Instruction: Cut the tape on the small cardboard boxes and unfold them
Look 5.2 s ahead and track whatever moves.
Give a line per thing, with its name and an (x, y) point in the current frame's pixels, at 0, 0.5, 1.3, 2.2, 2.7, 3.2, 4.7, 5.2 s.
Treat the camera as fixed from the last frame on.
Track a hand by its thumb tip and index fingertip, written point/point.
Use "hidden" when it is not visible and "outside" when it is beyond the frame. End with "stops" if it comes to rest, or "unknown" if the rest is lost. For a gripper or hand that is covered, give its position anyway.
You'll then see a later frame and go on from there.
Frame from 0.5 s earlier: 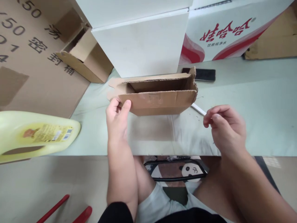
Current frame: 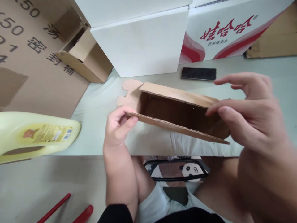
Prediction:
small brown cardboard box: (176, 113) (194, 98) (188, 114) (181, 110) (182, 113) (180, 113) (188, 84) (188, 97)
left hand: (138, 118)/(136, 117) (144, 129)/(138, 108) (126, 115)/(143, 130) (153, 114)/(145, 105) (150, 113)/(149, 107) (147, 111)/(147, 107) (153, 103)/(163, 103) (165, 112)/(161, 111)
right hand: (218, 109)/(207, 118) (220, 95)/(205, 83) (229, 100)/(222, 97) (206, 104)/(200, 99) (213, 109)/(200, 110) (202, 110)/(200, 112) (207, 123)/(197, 111) (199, 114)/(197, 117)

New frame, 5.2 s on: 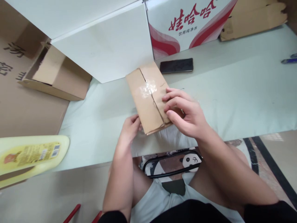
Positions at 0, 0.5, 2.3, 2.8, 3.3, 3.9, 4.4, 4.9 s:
small brown cardboard box: (151, 98) (151, 101) (159, 108) stops
white utility knife: hidden (184, 107) hidden (183, 107) (183, 112) (179, 111) (183, 115) (184, 115)
left hand: (144, 113)/(142, 112) (142, 123)/(145, 108) (163, 135)/(163, 115) stops
right hand: (167, 113)/(166, 115) (192, 91)/(187, 94) unknown

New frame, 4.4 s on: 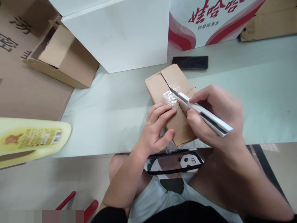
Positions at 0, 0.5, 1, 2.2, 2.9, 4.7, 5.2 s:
small brown cardboard box: (172, 103) (172, 102) (172, 103) (172, 102) (172, 102) (177, 102) (149, 92)
white utility knife: (202, 112) (203, 112) (200, 112) (201, 112) (206, 117) (231, 116) (191, 101)
left hand: (175, 132)/(177, 110) (174, 133)/(177, 111) (175, 132)/(177, 111) (175, 132)/(177, 111) (175, 132)/(178, 111) (169, 130)/(171, 110) (128, 107)/(126, 100)
right hand: (191, 112)/(195, 111) (191, 112)/(195, 111) (192, 111)/(191, 109) (192, 112)/(194, 111) (193, 115)/(198, 115) (239, 119)/(247, 130) (185, 105)/(184, 98)

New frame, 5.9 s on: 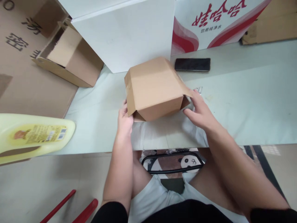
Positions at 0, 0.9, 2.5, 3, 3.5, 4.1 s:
small brown cardboard box: (157, 89) (160, 88) (160, 109) (168, 124) (173, 116) (181, 75)
left hand: (137, 105)/(136, 104) (131, 103)/(130, 105) unknown

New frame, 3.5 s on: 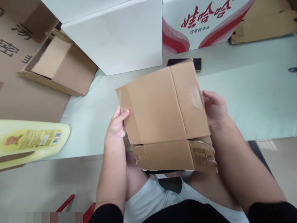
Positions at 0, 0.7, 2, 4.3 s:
small brown cardboard box: (166, 116) (172, 76) (236, 21) (236, 21)
small brown cardboard box: (61, 66) (61, 66) (61, 66) (87, 86)
left hand: (130, 109)/(128, 104) (121, 99)/(120, 99) (200, 210)/(225, 207) (47, 121)/(40, 101)
right hand: (196, 93)/(191, 101) (189, 111)/(195, 111) unknown

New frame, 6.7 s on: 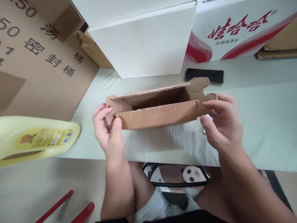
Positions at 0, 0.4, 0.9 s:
small brown cardboard box: (157, 108) (157, 107) (169, 108)
left hand: (119, 119)/(111, 111) (118, 116)/(102, 115) (131, 119)/(111, 110)
right hand: (198, 116)/(197, 105) (200, 111)/(202, 103) (215, 123)/(207, 121)

